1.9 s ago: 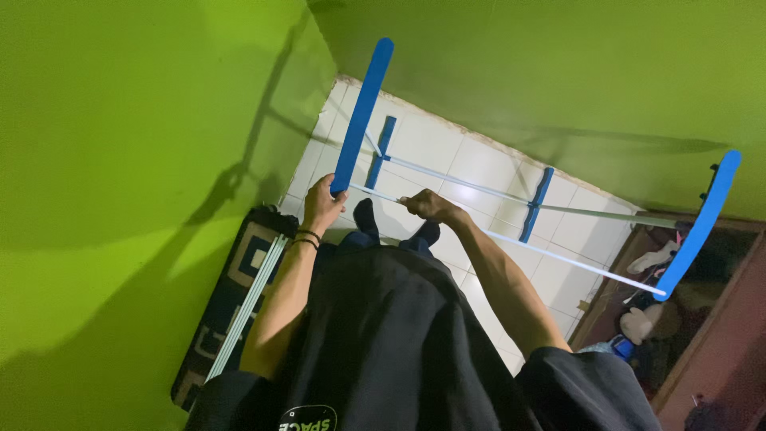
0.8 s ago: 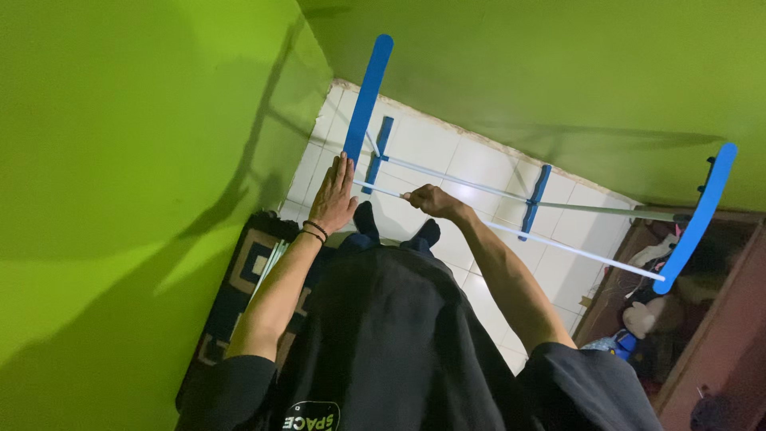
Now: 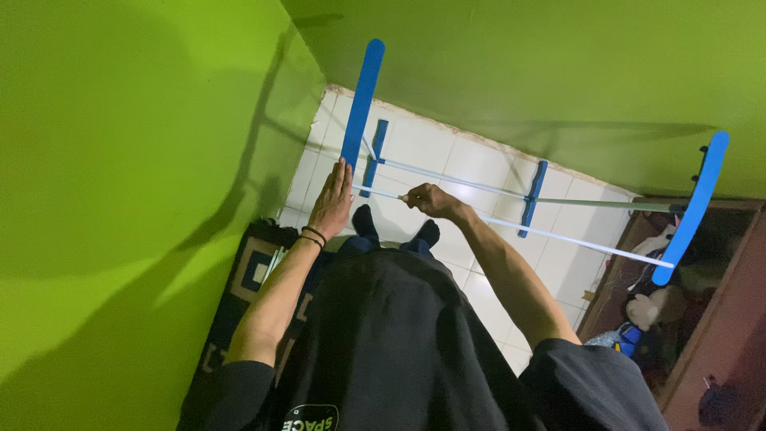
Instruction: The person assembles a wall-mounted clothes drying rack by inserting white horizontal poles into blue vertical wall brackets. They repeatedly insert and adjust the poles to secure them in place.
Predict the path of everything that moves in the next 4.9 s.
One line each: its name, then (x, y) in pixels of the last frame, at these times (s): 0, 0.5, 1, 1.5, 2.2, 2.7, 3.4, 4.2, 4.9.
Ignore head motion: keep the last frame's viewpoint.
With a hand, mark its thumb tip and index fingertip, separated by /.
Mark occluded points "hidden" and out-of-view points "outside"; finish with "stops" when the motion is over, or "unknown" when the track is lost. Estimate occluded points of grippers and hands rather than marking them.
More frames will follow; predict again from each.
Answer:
long white pole: (507, 224) (510, 220) (514, 223) (510, 222) (509, 214) (506, 212) (510, 216) (528, 226) (531, 230)
curved blue bracket: (360, 105) (361, 104) (362, 104) (359, 108) (366, 103) (363, 106) (366, 109) (374, 117) (378, 121)
left hand: (352, 195)/(347, 163) (353, 194)/(346, 162) (353, 195)/(348, 162) (354, 196)/(346, 165) (358, 185)/(351, 153) (358, 188)/(352, 154) (359, 188)/(354, 155) (369, 193)/(362, 160) (375, 200)/(365, 164)
right hand: (402, 200)/(403, 206) (405, 199)/(407, 192) (402, 197)/(407, 205) (404, 201)/(407, 197) (407, 192)/(412, 188) (406, 192)/(409, 188) (400, 191)/(404, 187) (408, 195)/(412, 195) (410, 199)/(412, 199)

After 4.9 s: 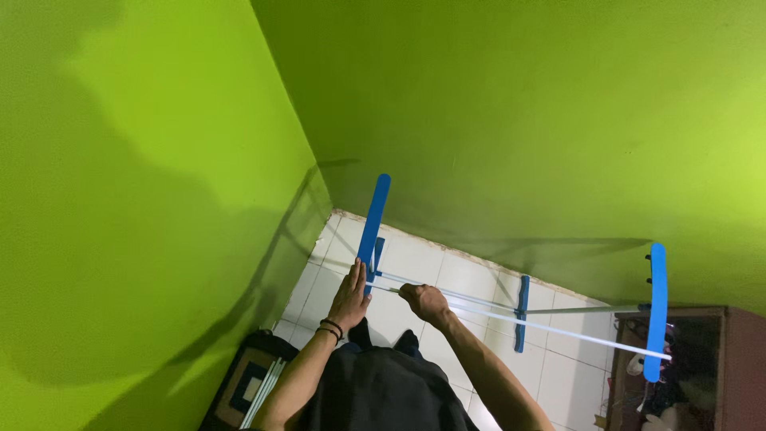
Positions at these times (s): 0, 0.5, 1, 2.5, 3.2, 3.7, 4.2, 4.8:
long white pole: (515, 320) (511, 317) (511, 320) (531, 334) (520, 362) (521, 367) (518, 375) (512, 367)
curved blue bracket: (372, 227) (371, 226) (371, 226) (396, 246) (407, 240) (405, 238) stops
left hand: (370, 295)/(361, 263) (369, 297)/(360, 264) (372, 301)/(361, 265) (391, 298)/(395, 271) (387, 290)/(398, 266) (387, 288)/(391, 260) (378, 293)/(393, 259) (385, 283)/(379, 253)
right hand: (402, 294)/(404, 294) (398, 295)/(401, 290) (396, 294)/(400, 292) (417, 313)/(420, 310) (409, 311)/(413, 311) (406, 310)/(410, 309) (405, 307)/(405, 315) (402, 308)/(403, 304)

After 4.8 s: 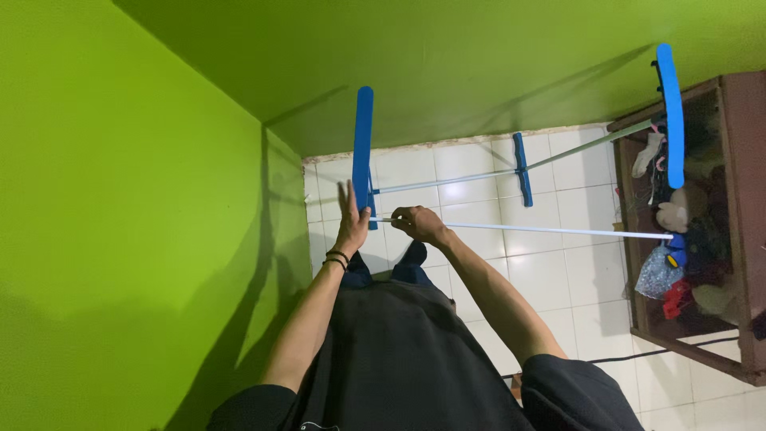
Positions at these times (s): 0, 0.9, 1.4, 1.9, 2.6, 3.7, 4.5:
long white pole: (519, 229) (514, 258) (523, 231) (521, 214) (525, 208) (523, 206) (520, 205)
curved blue bracket: (361, 151) (369, 150) (359, 150) (352, 151) (347, 151) (371, 163) (371, 163)
left hand: (367, 207)/(347, 180) (368, 200)/(351, 178) (367, 201)/(349, 184) (367, 202)/(346, 187) (364, 201)/(343, 187) (383, 211)/(382, 183) (430, 215)/(427, 211)
right hand: (394, 223)/(394, 218) (389, 226)/(392, 223) (390, 223)/(394, 220) (391, 219)/(394, 220) (387, 215)/(389, 218) (423, 218)/(424, 213) (501, 212)/(503, 202)

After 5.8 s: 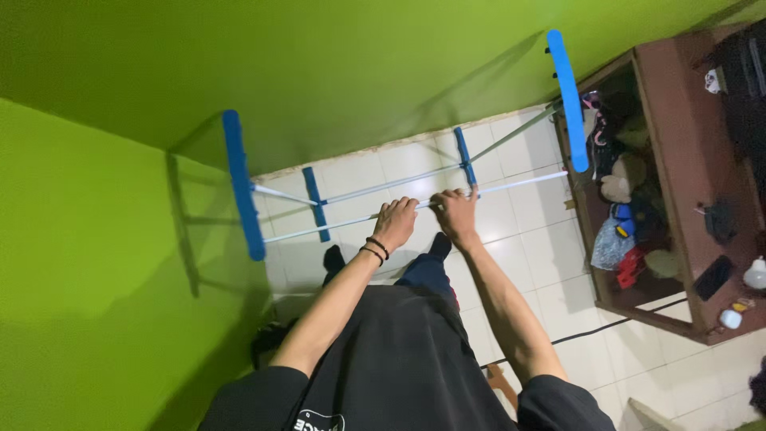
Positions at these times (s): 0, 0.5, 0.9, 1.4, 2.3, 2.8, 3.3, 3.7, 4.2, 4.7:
long white pole: (414, 207) (371, 215) (376, 219) (374, 222) (372, 226) (372, 222) (371, 223) (371, 222) (370, 223) (366, 226)
curved blue bracket: (571, 101) (571, 101) (529, 102) (522, 113) (522, 123) stops
left hand: (415, 215)/(415, 207) (399, 210)/(398, 209) (400, 216)/(399, 214) (398, 220)/(397, 220) (444, 215)/(436, 212) (449, 207)/(441, 208) (446, 206)/(438, 208) (446, 207)/(439, 208) (445, 206)/(436, 211) (474, 203)/(468, 200)
right hand: (431, 209)/(432, 204) (474, 191)/(477, 174) (520, 166)/(539, 152) (515, 176)/(528, 171) (521, 176)/(520, 185) (522, 175)/(520, 184) (524, 174)/(520, 183) (523, 176)/(520, 186) stops

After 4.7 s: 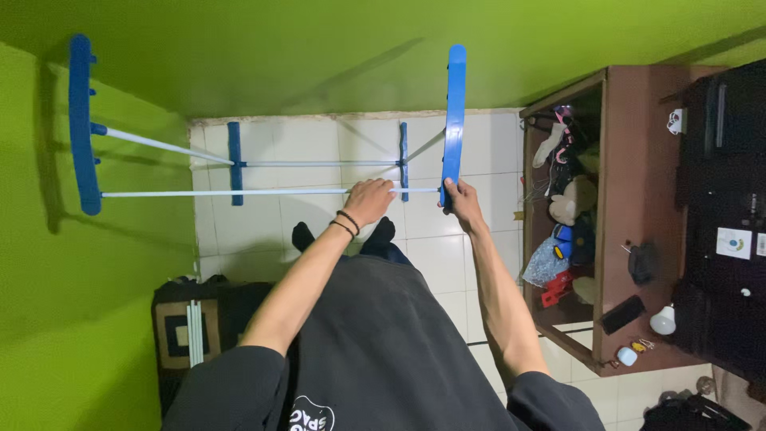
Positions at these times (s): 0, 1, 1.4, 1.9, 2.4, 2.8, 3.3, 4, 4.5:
curved blue bracket: (455, 120) (448, 122) (448, 124) (445, 124) stops
left hand: (394, 194)/(389, 189) (412, 193)/(405, 193) (411, 195)/(403, 197) (414, 197)/(407, 195) (412, 198)/(404, 194) (417, 194)/(405, 202) (407, 203)/(408, 188) (410, 195)/(404, 199) (400, 198)/(399, 193)
right hand: (447, 179)/(442, 189) (432, 203)/(454, 166) (430, 205)/(450, 171) (430, 205)/(448, 174) (424, 204)/(439, 186) stops

